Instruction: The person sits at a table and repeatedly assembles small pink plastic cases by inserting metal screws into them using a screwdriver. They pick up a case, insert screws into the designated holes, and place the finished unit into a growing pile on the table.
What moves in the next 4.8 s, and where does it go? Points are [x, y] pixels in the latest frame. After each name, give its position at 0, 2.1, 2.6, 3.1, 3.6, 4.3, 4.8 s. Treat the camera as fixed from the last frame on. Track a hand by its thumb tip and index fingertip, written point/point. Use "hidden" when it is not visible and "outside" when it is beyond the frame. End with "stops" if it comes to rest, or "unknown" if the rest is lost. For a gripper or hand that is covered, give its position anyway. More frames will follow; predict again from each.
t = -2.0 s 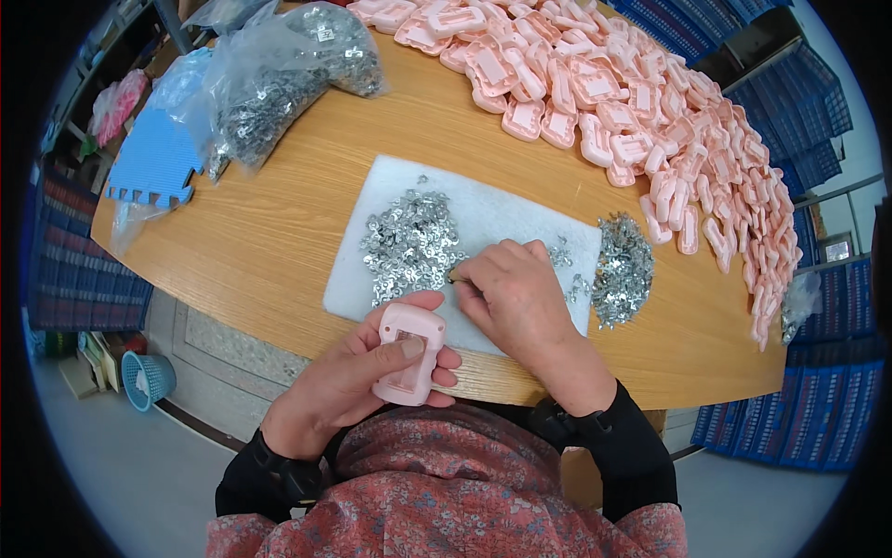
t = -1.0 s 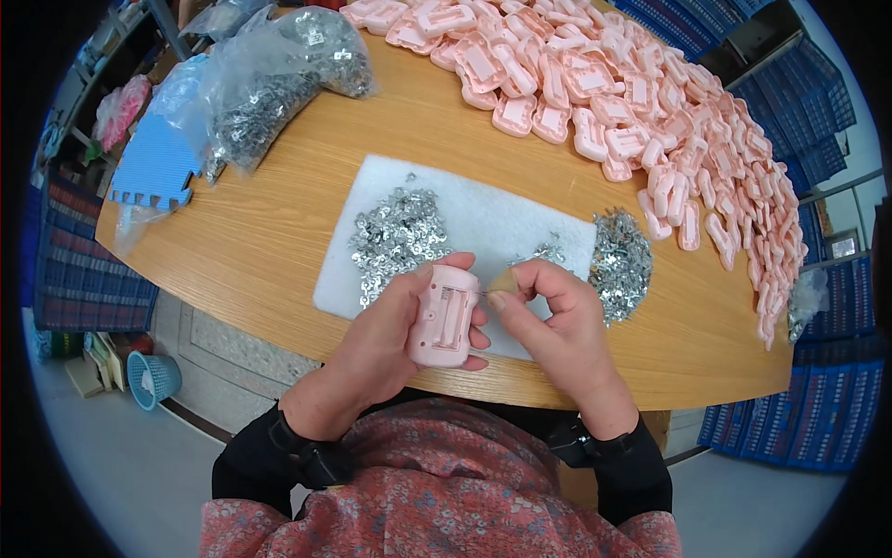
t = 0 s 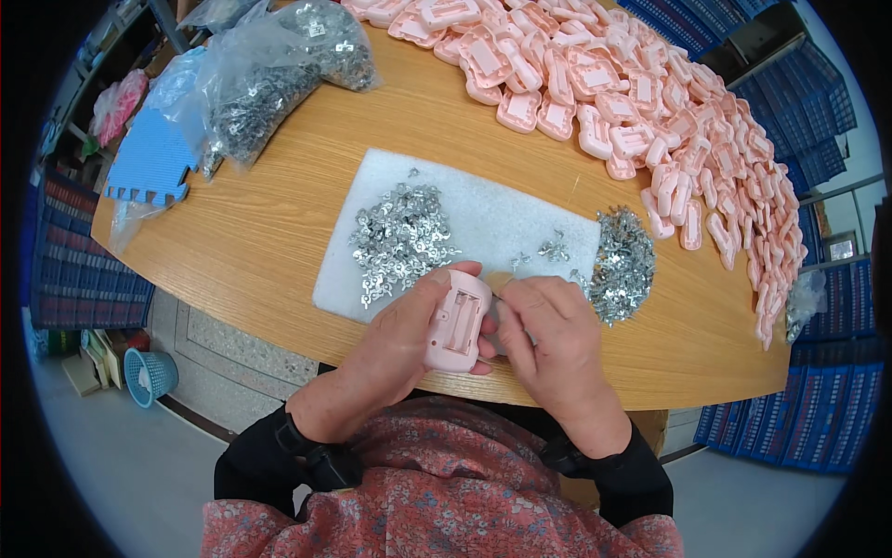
pink plastic case: [457, 321] [501, 313] [484, 343] [473, 348] [467, 330] [546, 354] [492, 339]
left hand: [442, 274]/[478, 274] [496, 278]/[522, 271] [512, 302]/[551, 285] [505, 310]/[544, 290] [493, 286]/[547, 290] [559, 341]/[565, 290] [500, 292]/[529, 315]
right hand: [500, 314]/[505, 295] [526, 381]/[558, 341] [528, 327]/[519, 318] [521, 331]/[510, 327] [578, 311]/[561, 292] [559, 374]/[559, 339] [658, 246]/[659, 240]

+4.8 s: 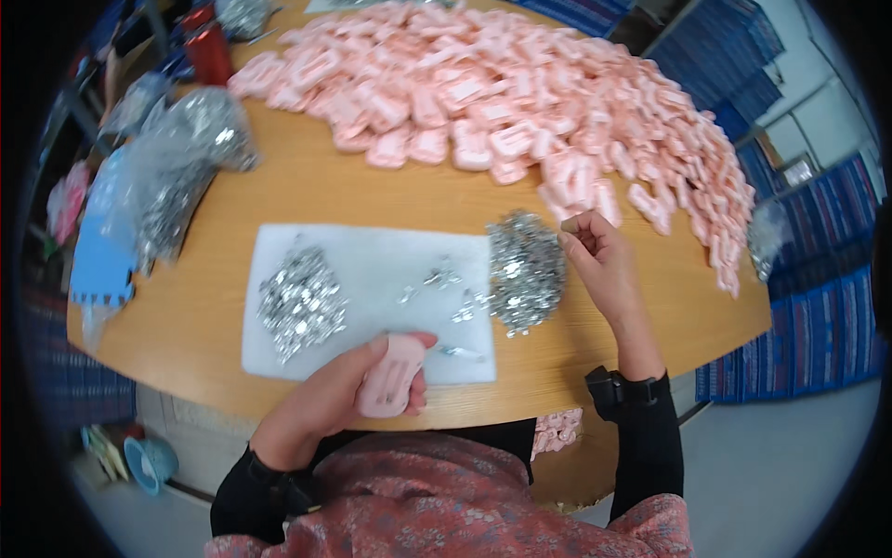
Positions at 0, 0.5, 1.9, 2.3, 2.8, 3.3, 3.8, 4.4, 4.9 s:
pink plastic case: [392, 375] [377, 368] [384, 309] [382, 316] [391, 360] [401, 360] [406, 361] [406, 360] [422, 371]
small metal contact: hidden hidden [427, 332] [421, 336] [413, 342] [408, 339] hidden hidden hidden
left hand: [381, 333]/[428, 343] [355, 319]/[418, 338] [418, 334]/[421, 285] [404, 332]/[418, 293] [360, 302]/[426, 313] [377, 304]/[432, 320] [388, 304]/[435, 338] [385, 304]/[430, 321] [403, 355]/[417, 320]
right hand: [558, 238]/[559, 232] [501, 299]/[500, 289] [439, 338]/[445, 316] [444, 335]/[451, 306] [427, 344]/[437, 322] [423, 344]/[426, 324] [426, 343]/[422, 327] [436, 338]/[442, 313] [432, 346]/[429, 328]

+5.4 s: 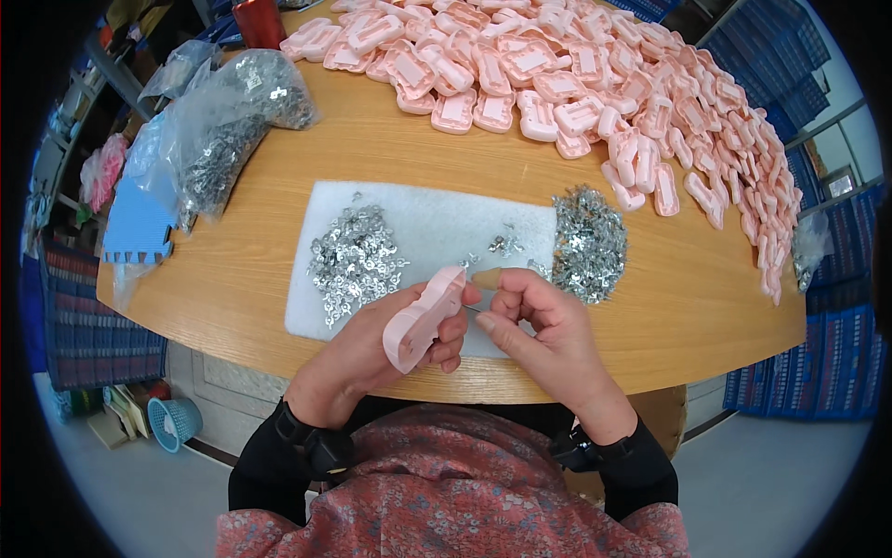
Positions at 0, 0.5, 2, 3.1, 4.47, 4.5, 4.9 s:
pink plastic case: [425, 319] [421, 320] [475, 283] [649, 404] hidden hidden hidden
pink plastic case: [453, 112] [453, 112] [453, 112] [453, 112] [492, 338] [494, 347] [428, 326]
left hand: [437, 287]/[478, 296] [434, 285]/[476, 298] [450, 268]/[460, 245] [510, 255]/[509, 244] [463, 332]/[483, 320] [466, 354]/[483, 338] [443, 323]/[468, 273]
right hand: [481, 321]/[484, 288] [484, 306]/[495, 271] [500, 328]/[524, 287] [674, 413]/[678, 398] [548, 353]/[541, 314] [543, 362]/[532, 329] [525, 340]/[531, 321]

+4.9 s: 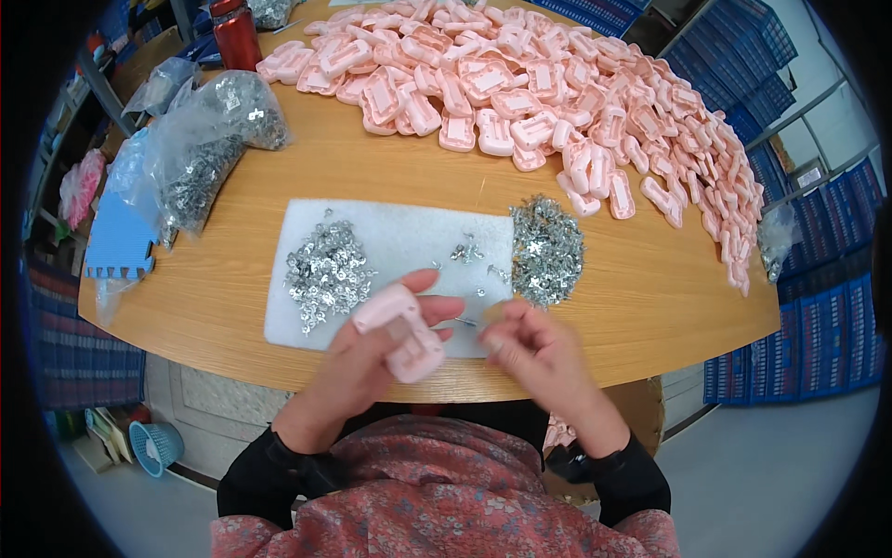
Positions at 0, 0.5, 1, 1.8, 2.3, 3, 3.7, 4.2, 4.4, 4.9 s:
pink plastic case: [399, 333] [372, 335] [413, 292] [416, 328] [427, 335] [428, 338] [435, 348] [453, 351] [431, 332] [384, 321]
small metal contact: hidden hidden [449, 284] [468, 294] [431, 304] hidden hidden hidden hidden hidden
left hand: [410, 321]/[432, 278] [385, 316]/[410, 290] [450, 299]/[449, 268] [377, 255]/[450, 274] [398, 263]/[453, 292] [408, 266]/[456, 293] [415, 274]/[462, 293] [434, 327]/[453, 299] [420, 309]/[442, 293] [402, 279]/[437, 288]
right hand: [489, 338]/[493, 321] [490, 246]/[493, 231] [459, 296]/[464, 271] [480, 300]/[486, 276] [446, 307]/[449, 292] [452, 331]/[440, 302] [445, 319]/[446, 304] [455, 316]/[454, 306] [481, 296]/[478, 285] [445, 333]/[445, 307]

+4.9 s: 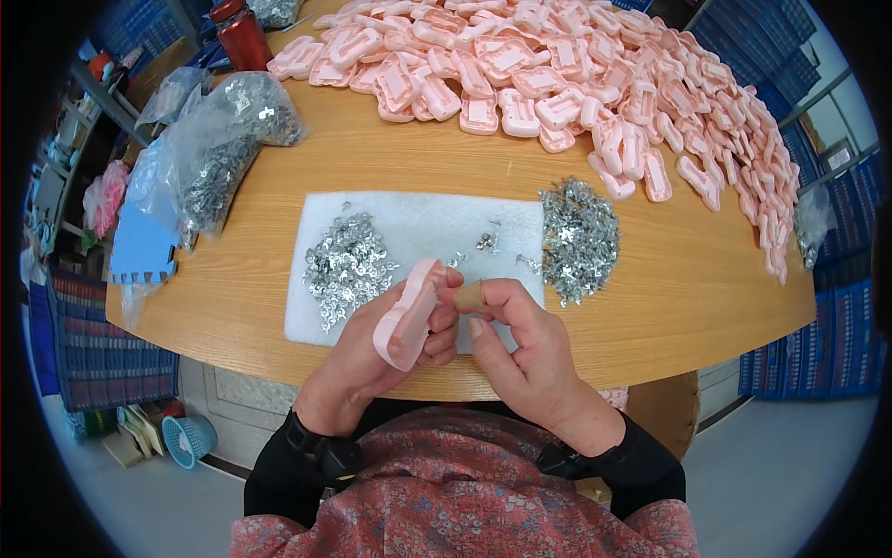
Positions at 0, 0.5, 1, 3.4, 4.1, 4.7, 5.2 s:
pink plastic case: [410, 315] [478, 294] [498, 374] [426, 320] [441, 334] [445, 333] [455, 339]
left hand: [421, 274]/[460, 282] [454, 276]/[474, 256] [508, 364]/[527, 326] [393, 271]/[456, 273] [420, 280]/[470, 299] [426, 285]/[475, 303] [440, 317]/[454, 285]
right hand: [468, 330]/[468, 303] [472, 344]/[499, 277] [509, 375]/[496, 322] [450, 298]/[451, 273] [456, 314]/[441, 293] [457, 308]/[447, 281] [467, 301]/[467, 283]

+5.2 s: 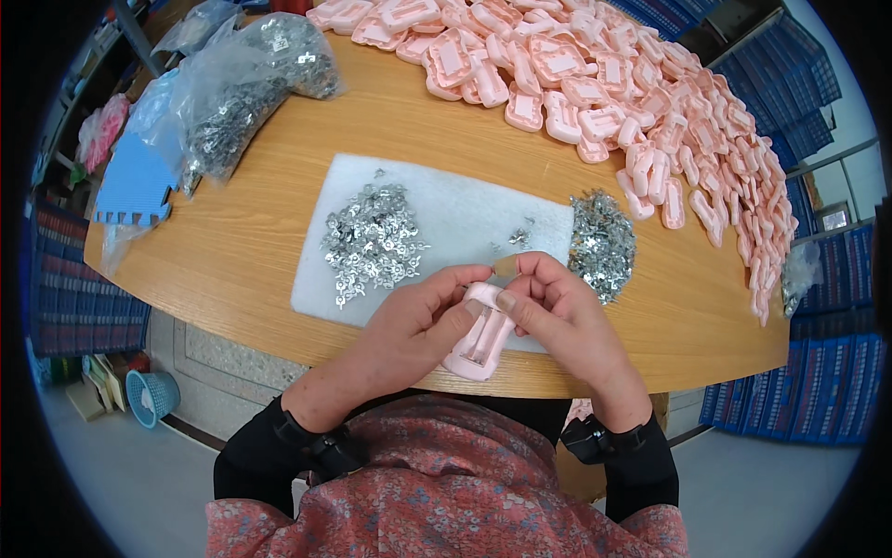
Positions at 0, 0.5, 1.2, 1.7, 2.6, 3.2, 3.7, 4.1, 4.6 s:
pink plastic case: [481, 331] [457, 316] [437, 304] [429, 302] [418, 352] [394, 355] [396, 363] [387, 313] [412, 274]
small metal contact: hidden hidden hidden hidden hidden hidden hidden [443, 258] [455, 285]
left hand: [471, 307]/[485, 276] [466, 284]/[495, 278] [445, 268]/[489, 275] [437, 263]/[491, 278] [440, 323]/[483, 321] [386, 313]/[421, 301] [399, 355]/[441, 329] [410, 313]/[425, 272] [451, 294]/[444, 243]
right hand: [502, 294]/[500, 276] [527, 282]/[526, 261] [506, 307]/[508, 280] [504, 310]/[517, 280] [537, 291]/[538, 272] [482, 258]/[478, 241] [434, 245]/[419, 235] [450, 256]/[452, 241] [466, 284]/[469, 265]

